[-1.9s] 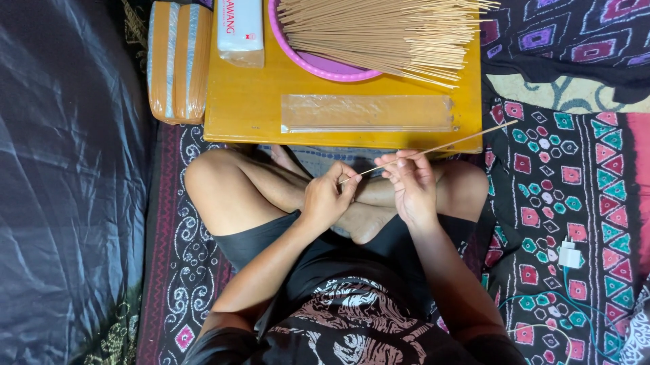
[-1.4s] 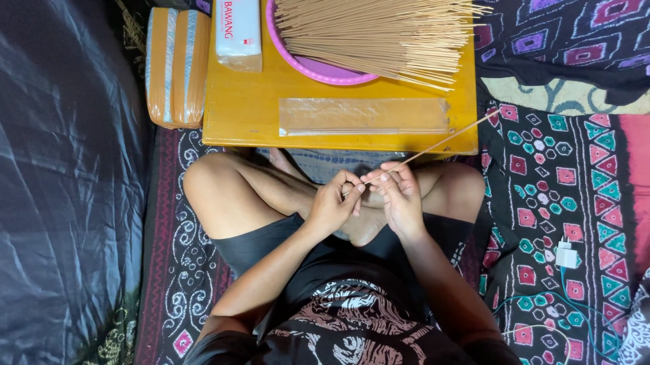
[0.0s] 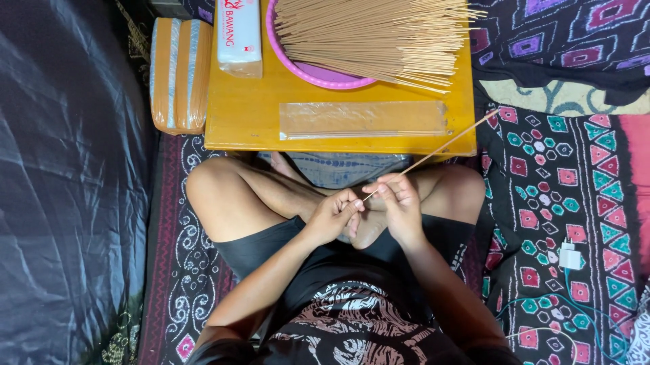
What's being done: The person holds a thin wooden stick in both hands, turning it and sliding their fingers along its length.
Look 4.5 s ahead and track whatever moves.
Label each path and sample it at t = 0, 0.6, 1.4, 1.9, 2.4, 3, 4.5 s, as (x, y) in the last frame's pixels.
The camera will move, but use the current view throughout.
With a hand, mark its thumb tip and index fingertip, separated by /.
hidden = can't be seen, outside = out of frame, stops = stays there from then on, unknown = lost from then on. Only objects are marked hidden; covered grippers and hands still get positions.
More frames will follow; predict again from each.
thin wooden stick: (426, 158) (417, 159) (416, 164) (417, 166) (411, 180) (420, 165) (408, 171)
left hand: (361, 201)/(364, 211) (353, 200)/(357, 211) (357, 204)/(358, 216) (356, 205)/(358, 216) (345, 208)/(346, 219) (355, 207)/(358, 212) (356, 206)/(359, 207)
right hand: (381, 184)/(380, 178) (416, 160)/(409, 154) (407, 168)/(389, 166) (414, 167)/(397, 163) (472, 150)/(453, 141) (399, 172)/(394, 163) (378, 185)/(372, 177)

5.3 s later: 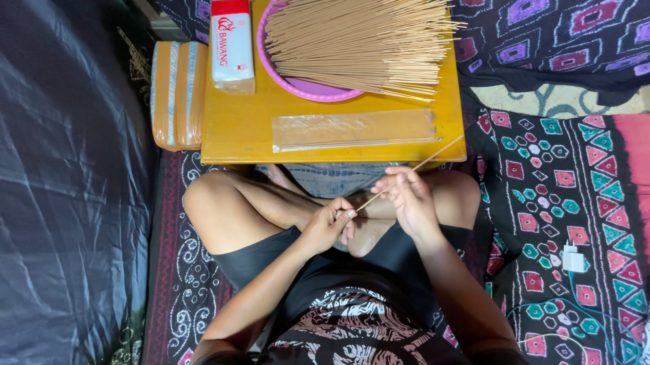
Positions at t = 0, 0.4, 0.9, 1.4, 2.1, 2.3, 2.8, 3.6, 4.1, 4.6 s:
thin wooden stick: (402, 177) (410, 174) (414, 170) (408, 177) (410, 170) (418, 165) (404, 177) (404, 182) (405, 175) (349, 183)
left hand: (353, 212)/(356, 216) (355, 210)/(354, 215) (358, 204)/(358, 209) (353, 211)/(353, 216) (356, 207)/(357, 213) (361, 200)/(362, 209) (350, 210)/(352, 219) (352, 218)/(351, 227) (356, 213)/(355, 223) (352, 192)/(359, 185)
right hand: (400, 175)/(388, 169) (406, 173)/(396, 170) (369, 194)/(369, 187) (443, 154)/(446, 143) (406, 169)/(409, 159) (373, 190)/(376, 182) (429, 156)/(427, 152) (442, 153)/(432, 151) (415, 167)/(408, 164) (359, 202)/(354, 211)

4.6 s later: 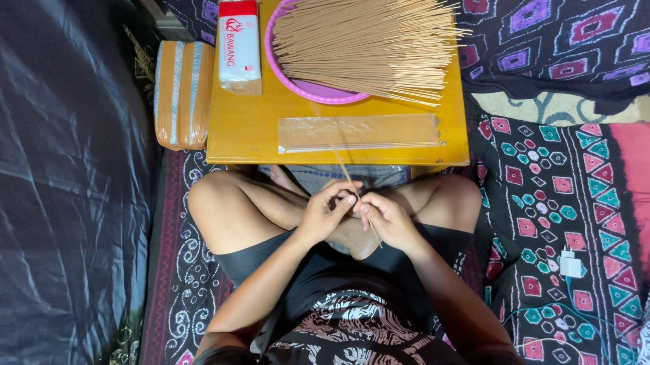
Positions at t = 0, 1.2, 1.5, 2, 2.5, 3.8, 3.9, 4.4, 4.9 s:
thin wooden stick: (351, 184) (323, 154) (324, 143) (319, 171) (317, 179) (314, 150) (314, 149) (318, 166) (317, 152)
left hand: (355, 193)/(361, 186) (343, 181)/(351, 175) (352, 189)/(360, 181) (299, 145)/(309, 139) (271, 137)/(288, 131) (353, 190)/(357, 179) (352, 189)/(356, 178) (314, 161)/(326, 155) (343, 186)/(349, 178)
right hand: (361, 203)/(355, 212) (361, 206)/(352, 211) (360, 205)/(351, 208) (362, 215)/(355, 220) (365, 217)/(359, 222) (361, 201)/(358, 202) (359, 201)/(357, 203) (360, 213)/(354, 217) (356, 205)/(352, 207)

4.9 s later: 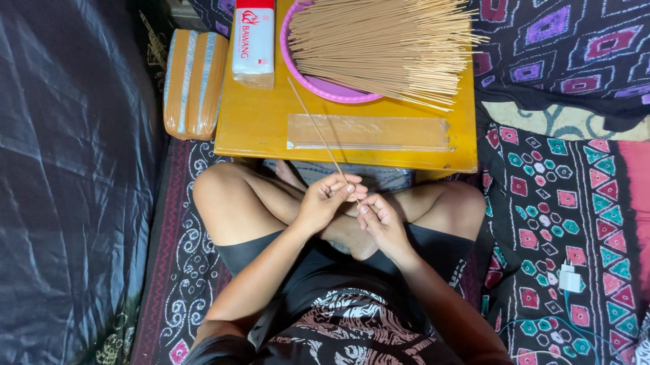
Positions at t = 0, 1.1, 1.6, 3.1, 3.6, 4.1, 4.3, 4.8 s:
thin wooden stick: (329, 150) (326, 162) (336, 161) (331, 158) (334, 134) (332, 147) (329, 163) (332, 156)
left hand: (353, 186)/(360, 178) (335, 169)/(345, 163) (367, 194)/(378, 188) (343, 170)/(351, 161) (365, 188)/(368, 172) (351, 175)/(361, 169) (326, 152)/(335, 145) (343, 165)/(349, 154)

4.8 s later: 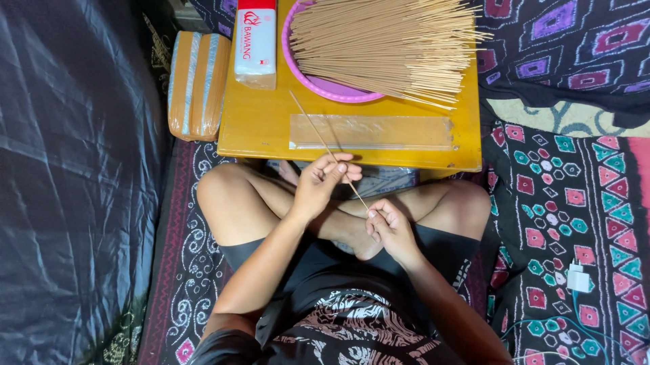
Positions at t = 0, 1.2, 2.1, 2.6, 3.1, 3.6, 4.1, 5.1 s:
thin wooden stick: (333, 156) (321, 163) (329, 150) (324, 142) (321, 140) (325, 145) (326, 158) (330, 151)
left hand: (344, 165)/(350, 154) (313, 143)/(317, 126) (345, 170)/(351, 153) (347, 177)/(360, 171) (345, 174)/(354, 161) (352, 180)/(360, 167) (350, 178)/(359, 171) (347, 175)/(356, 168)
right hand: (373, 211)/(367, 214) (362, 212)/(357, 213) (366, 208)/(361, 209) (362, 204)/(358, 205) (362, 204)/(355, 201) (367, 207)/(360, 206) (371, 212)/(362, 216) (369, 209)/(362, 213)

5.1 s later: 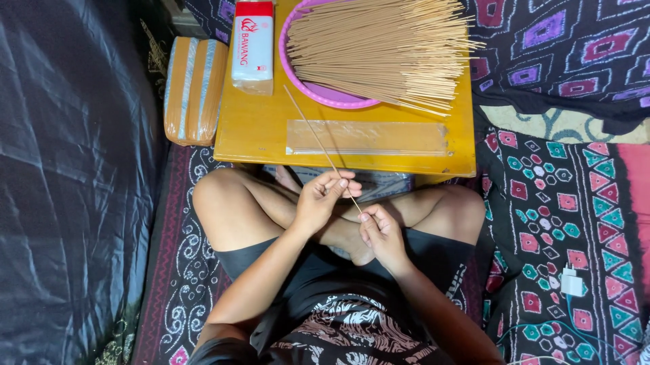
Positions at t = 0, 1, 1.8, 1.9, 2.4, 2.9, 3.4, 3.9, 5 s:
left hand: (344, 180)/(353, 173) (344, 176)/(347, 159) (353, 193)/(362, 180) (350, 189)/(359, 177) (353, 194)/(361, 183) (354, 184)/(362, 175) (351, 177)/(359, 168) (324, 157)/(335, 147) (340, 164)/(349, 154)

